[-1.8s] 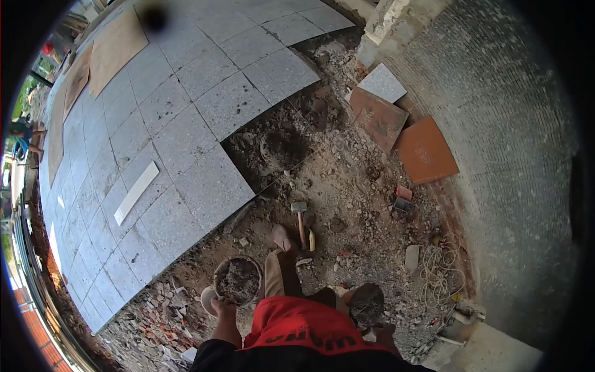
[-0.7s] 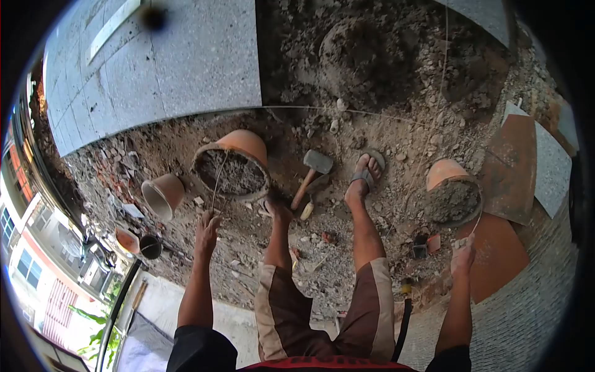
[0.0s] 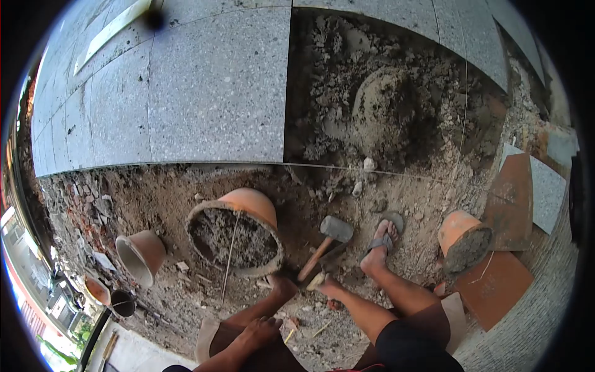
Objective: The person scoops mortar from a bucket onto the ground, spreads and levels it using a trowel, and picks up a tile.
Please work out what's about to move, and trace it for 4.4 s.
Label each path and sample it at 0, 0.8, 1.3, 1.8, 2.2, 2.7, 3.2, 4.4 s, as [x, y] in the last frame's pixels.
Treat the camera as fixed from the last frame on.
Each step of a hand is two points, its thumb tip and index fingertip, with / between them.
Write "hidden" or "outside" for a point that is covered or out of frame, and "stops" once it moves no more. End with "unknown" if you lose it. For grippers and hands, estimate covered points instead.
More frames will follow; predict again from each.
trowel with wooden handle: [327, 267] [397, 218] [368, 75] [427, 72] [411, 128] [422, 70] [400, 151] [434, 156]
left hand: [276, 330]/[278, 325] [217, 326]/[194, 317] [223, 335]/[207, 327] [229, 358]/[217, 354] [235, 341]/[226, 332] [236, 348]/[229, 341] [217, 338]/[213, 331] [227, 310]/[216, 299]
right hand: [316, 284]/[325, 276] [398, 251]/[402, 245] [386, 91]/[396, 88] [430, 87]/[434, 89] [429, 147]/[435, 148] [433, 90]/[437, 95] [401, 160]/[393, 168] [446, 177]/[449, 174]

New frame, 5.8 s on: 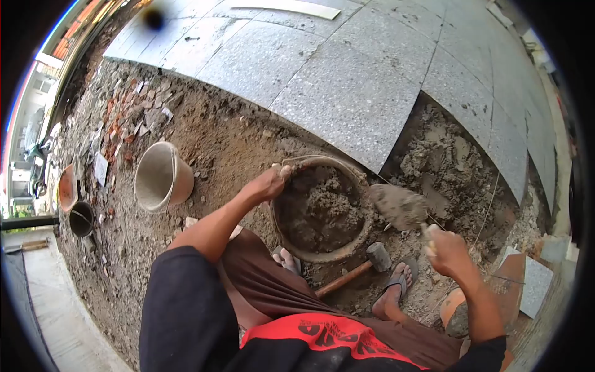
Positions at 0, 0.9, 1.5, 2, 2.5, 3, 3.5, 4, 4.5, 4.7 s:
orange mortar bucket with wire handle: [322, 208] [307, 210] [331, 216] [354, 220] [347, 214] [342, 215] [340, 216] [339, 216] [345, 215] [344, 215]
trowel with wooden handle: [409, 213] [378, 245] [475, 221] [379, 239] [352, 247] [484, 204] [496, 186] [479, 174] [467, 232] [460, 221]
left hand: [291, 166]/[288, 179] [283, 177]/[286, 186] [297, 183]/[299, 192] [343, 189]/[338, 192] [324, 184]/[322, 190] [309, 189]/[310, 194] [310, 188]/[309, 190] [313, 187]/[310, 193] [320, 184]/[319, 188] [318, 184]/[315, 188]
right hand: [432, 245]/[435, 233] [390, 277]/[400, 269] [459, 234]/[464, 234] [385, 253]/[386, 247] [358, 273]/[364, 267] [486, 232]/[489, 233] [494, 204]/[497, 203] [479, 184]/[477, 184] [468, 241]/[467, 247] [466, 241]/[471, 243]

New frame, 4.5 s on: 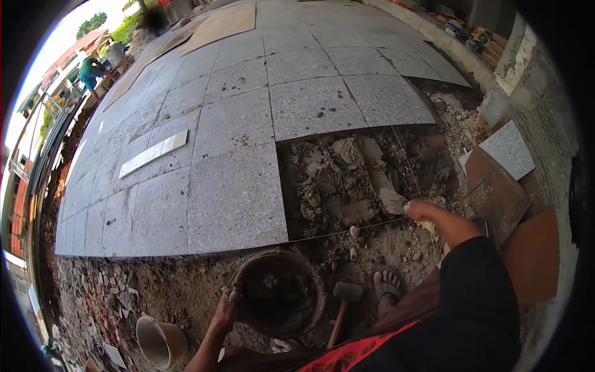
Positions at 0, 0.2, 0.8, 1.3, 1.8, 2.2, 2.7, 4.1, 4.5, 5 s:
orange mortar bucket with wire handle: [278, 293] [277, 293] [269, 300] [263, 303] [273, 303] [273, 294] [285, 297] [285, 297] [281, 287] [281, 286]
trowel with wooden handle: [399, 206] [369, 216] [284, 263] [285, 296] [313, 318] [307, 308] [341, 228] [352, 157] [365, 148] [374, 142]
left hand: [235, 291]/[241, 293] [238, 291]/[242, 292] [240, 294]/[241, 294] [241, 295]/[243, 296] [259, 295]/[260, 293] [247, 288]/[247, 291] [251, 292]/[244, 289] [241, 297]/[239, 293] [237, 295]/[237, 288] [235, 291]/[236, 286]
right hand: [405, 211]/[411, 214] [387, 226]/[396, 220] [302, 273]/[300, 267] [299, 297]/[299, 296] [317, 326]/[320, 319] [323, 323]/[329, 313] [353, 240]/[361, 231] [366, 170]/[364, 167] [369, 158]/[371, 157] [375, 152]/[375, 154]

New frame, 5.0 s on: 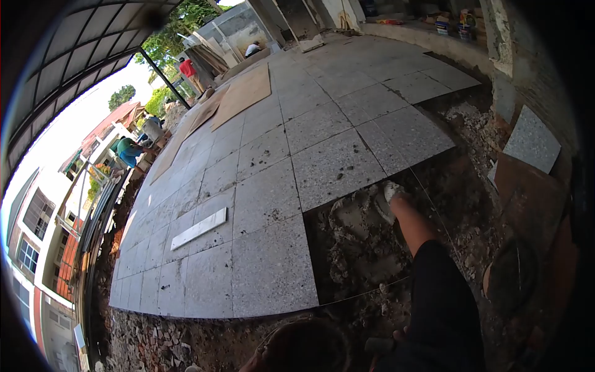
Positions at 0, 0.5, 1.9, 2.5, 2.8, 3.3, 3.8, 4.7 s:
orange mortar bucket with wire handle: [308, 345] [306, 347] [313, 353] [303, 355] [302, 355] [307, 354] [312, 353] [296, 361]
trowel with wooden handle: [391, 193] [387, 202] [361, 291] [336, 358] [330, 368] [388, 279] [404, 267] [349, 357]
left hand: [265, 349]/[267, 345] [265, 349]/[269, 347] [285, 348]/[280, 345] [281, 351]/[280, 349] [274, 351]/[275, 352] [271, 353]/[269, 350] [275, 353]/[270, 349] [287, 356]/[284, 357]
right hand: [394, 204]/[396, 204] [376, 209]/[377, 215] [385, 289]/[385, 282] [342, 361]/[344, 357] outside/[349, 370] [397, 284]/[397, 279] [421, 273]/[426, 266] [354, 358]/[359, 354]

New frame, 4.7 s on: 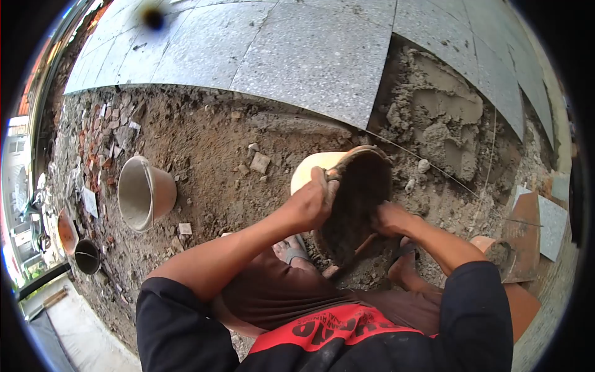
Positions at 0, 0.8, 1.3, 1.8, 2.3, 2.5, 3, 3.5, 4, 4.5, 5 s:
orange mortar bucket with wire handle: [346, 200] [348, 189] [341, 192] [351, 194] [360, 199] [358, 196] [351, 195] [347, 195] [350, 193] [344, 191] [341, 194]
trowel with wooden handle: [370, 219] [356, 221] [453, 154] [405, 166] [407, 170] [372, 194] [356, 226] [452, 168] [440, 128] [439, 149] [475, 184]
left hand: [338, 184]/[324, 183] [312, 171]/[304, 159] [297, 167]/[285, 163] [329, 165]/[316, 166] [333, 187]/[322, 172] [329, 178]/[307, 163] [324, 169]/[304, 161] [311, 167]/[286, 160] [317, 166]/[302, 160] [307, 169]/[287, 158] [303, 172]/[283, 163]
right hand: [378, 223]/[382, 221] [368, 240]/[371, 233] [455, 171]/[463, 168] [429, 185]/[429, 181] [393, 181]/[395, 179] [381, 207]/[380, 202] [376, 245]/[379, 240] [454, 200]/[450, 191] [435, 148]/[439, 156] [445, 166]/[450, 169] [477, 184]/[475, 197]

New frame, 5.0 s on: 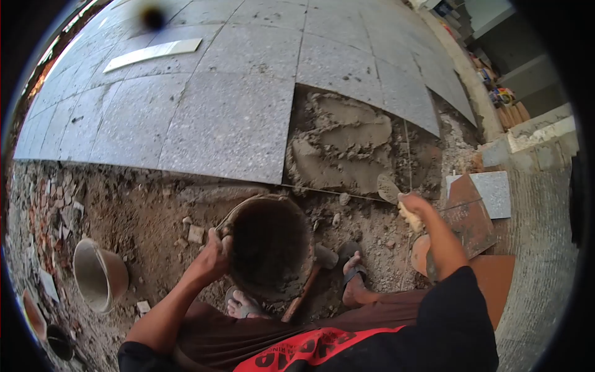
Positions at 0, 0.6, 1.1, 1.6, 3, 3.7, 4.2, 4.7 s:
orange mortar bucket with wire handle: [268, 247] [270, 260] [263, 260] [276, 254] [267, 248] [272, 246] [279, 242] [242, 262]
trowel with wooden handle: [395, 196] [296, 247] [301, 260] [305, 272] [334, 157] [317, 145] [359, 179] [295, 208]
left hand: [229, 237]/[213, 232] [256, 236]/[245, 230] [278, 251]/[270, 240] [264, 249]/[254, 244] [231, 245]/[217, 239] [231, 240]/[219, 237] [266, 238]/[255, 236] [204, 256]/[199, 253]
right hand: [397, 196]/[400, 207] [305, 248]/[304, 247] [313, 225]/[312, 224] [309, 275]/[311, 271] [346, 177]/[351, 169] [320, 142]/[325, 153] [376, 197]/[383, 194] [327, 229]/[332, 218]

